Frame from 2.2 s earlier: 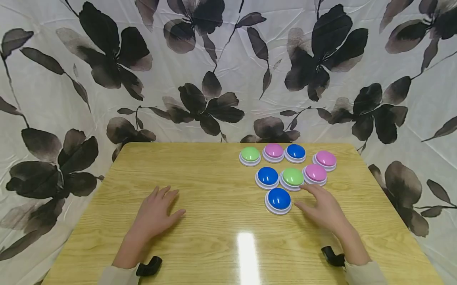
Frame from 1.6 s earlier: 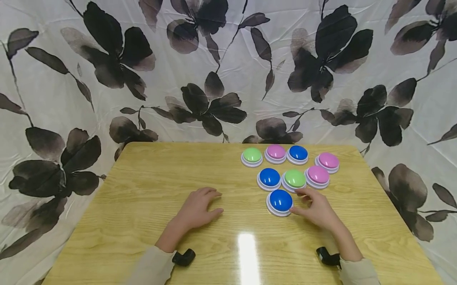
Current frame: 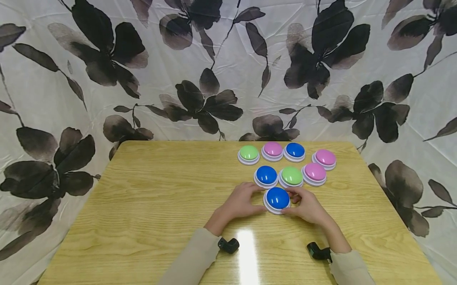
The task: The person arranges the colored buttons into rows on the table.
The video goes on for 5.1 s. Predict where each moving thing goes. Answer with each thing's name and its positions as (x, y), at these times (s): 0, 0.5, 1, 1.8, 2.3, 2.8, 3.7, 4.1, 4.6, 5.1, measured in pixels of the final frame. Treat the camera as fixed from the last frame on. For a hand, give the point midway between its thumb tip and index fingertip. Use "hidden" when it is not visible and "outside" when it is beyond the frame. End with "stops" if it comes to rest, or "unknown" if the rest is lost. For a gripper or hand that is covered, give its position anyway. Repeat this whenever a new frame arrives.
blue button: (277, 199) (276, 199) (274, 200) (251, 198) (237, 190) (230, 176) (228, 170) stops
left hand: (260, 198) (263, 199) (262, 199) (238, 198) (225, 190) (218, 177) (217, 171) stops
right hand: (275, 200) (275, 201) (272, 201) (248, 199) (234, 190) (228, 176) (225, 170) stops

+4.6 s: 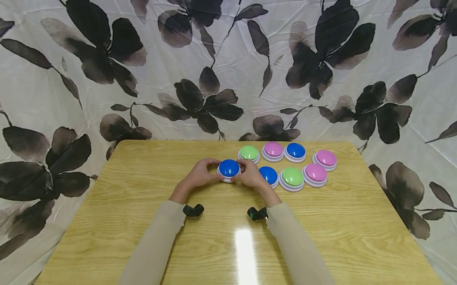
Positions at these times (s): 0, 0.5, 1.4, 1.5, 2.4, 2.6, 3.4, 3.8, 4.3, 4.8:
blue button: (267, 177) (267, 177) (267, 177) (267, 177) (267, 177) (267, 177) (267, 177) (266, 177) (264, 178) (255, 180)
left hand: (218, 170) (218, 170) (218, 170) (218, 170) (210, 177) (208, 181) (213, 192) (218, 193) (223, 192) (223, 191)
right hand: (226, 169) (227, 170) (230, 165) (231, 164) (261, 167) (262, 169) (261, 175) (260, 176) (258, 178) (250, 180)

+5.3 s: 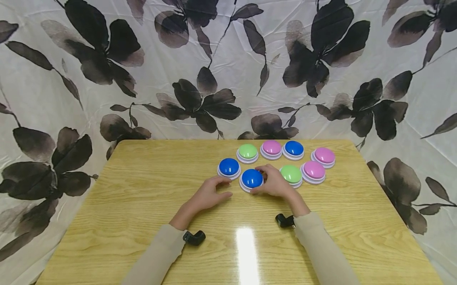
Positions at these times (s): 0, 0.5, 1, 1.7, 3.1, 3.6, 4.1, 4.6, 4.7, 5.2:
blue button: (251, 180) (251, 181) (247, 186) (235, 190) (199, 169) (195, 162) (196, 163) (197, 164) stops
left hand: (226, 186) (228, 185) (229, 186) (224, 190) (189, 171) (185, 164) (186, 164) stops
right hand: (246, 179) (245, 180) (241, 185) (228, 189) (194, 169) (191, 162) (192, 161) (194, 163) stops

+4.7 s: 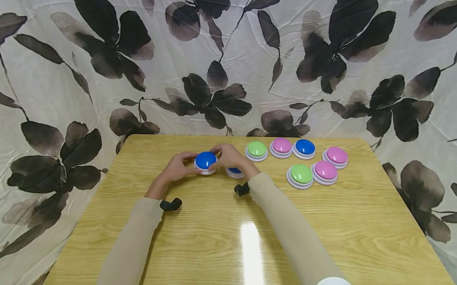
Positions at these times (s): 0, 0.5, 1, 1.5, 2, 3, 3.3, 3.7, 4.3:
left hand: (196, 162) (196, 164) (197, 164) (197, 165) (197, 166) (192, 164) (196, 168) (206, 174) (221, 179)
right hand: (203, 160) (203, 161) (205, 161) (205, 162) (205, 154) (244, 148) (262, 151) (281, 155) (296, 165)

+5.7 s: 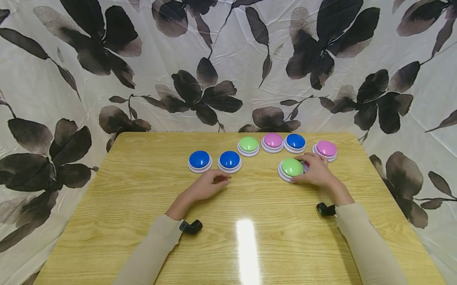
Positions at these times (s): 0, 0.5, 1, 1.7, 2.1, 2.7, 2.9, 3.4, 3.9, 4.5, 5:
green button: (291, 169) (290, 168) (284, 168) (258, 180) (248, 183) (233, 189) (229, 189) (219, 189) (211, 184) (192, 174) (183, 168)
left hand: (224, 179) (226, 180) (227, 180) (230, 183) (231, 186) (222, 190) (220, 189) (210, 188) (203, 184) (185, 174) (176, 168)
right hand: (285, 168) (284, 167) (277, 168) (251, 180) (242, 184) (227, 189) (222, 189) (215, 188) (208, 183) (189, 173) (182, 165)

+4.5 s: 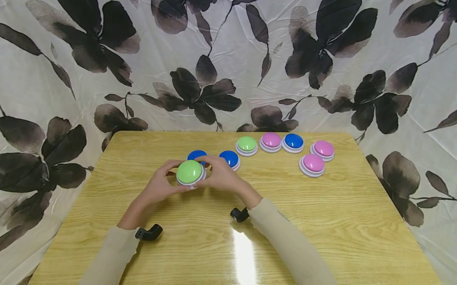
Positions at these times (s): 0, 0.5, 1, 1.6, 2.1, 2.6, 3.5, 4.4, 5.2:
green button: (191, 173) (181, 167) (175, 159) (170, 156) (169, 158) stops
left hand: (183, 174) (174, 168) (167, 160) (163, 156) (162, 157) (163, 159) (163, 161) (156, 158) (174, 163)
right hand: (188, 172) (180, 165) (174, 158) (170, 154) (168, 155) (169, 157) (170, 158) (180, 147) (223, 144)

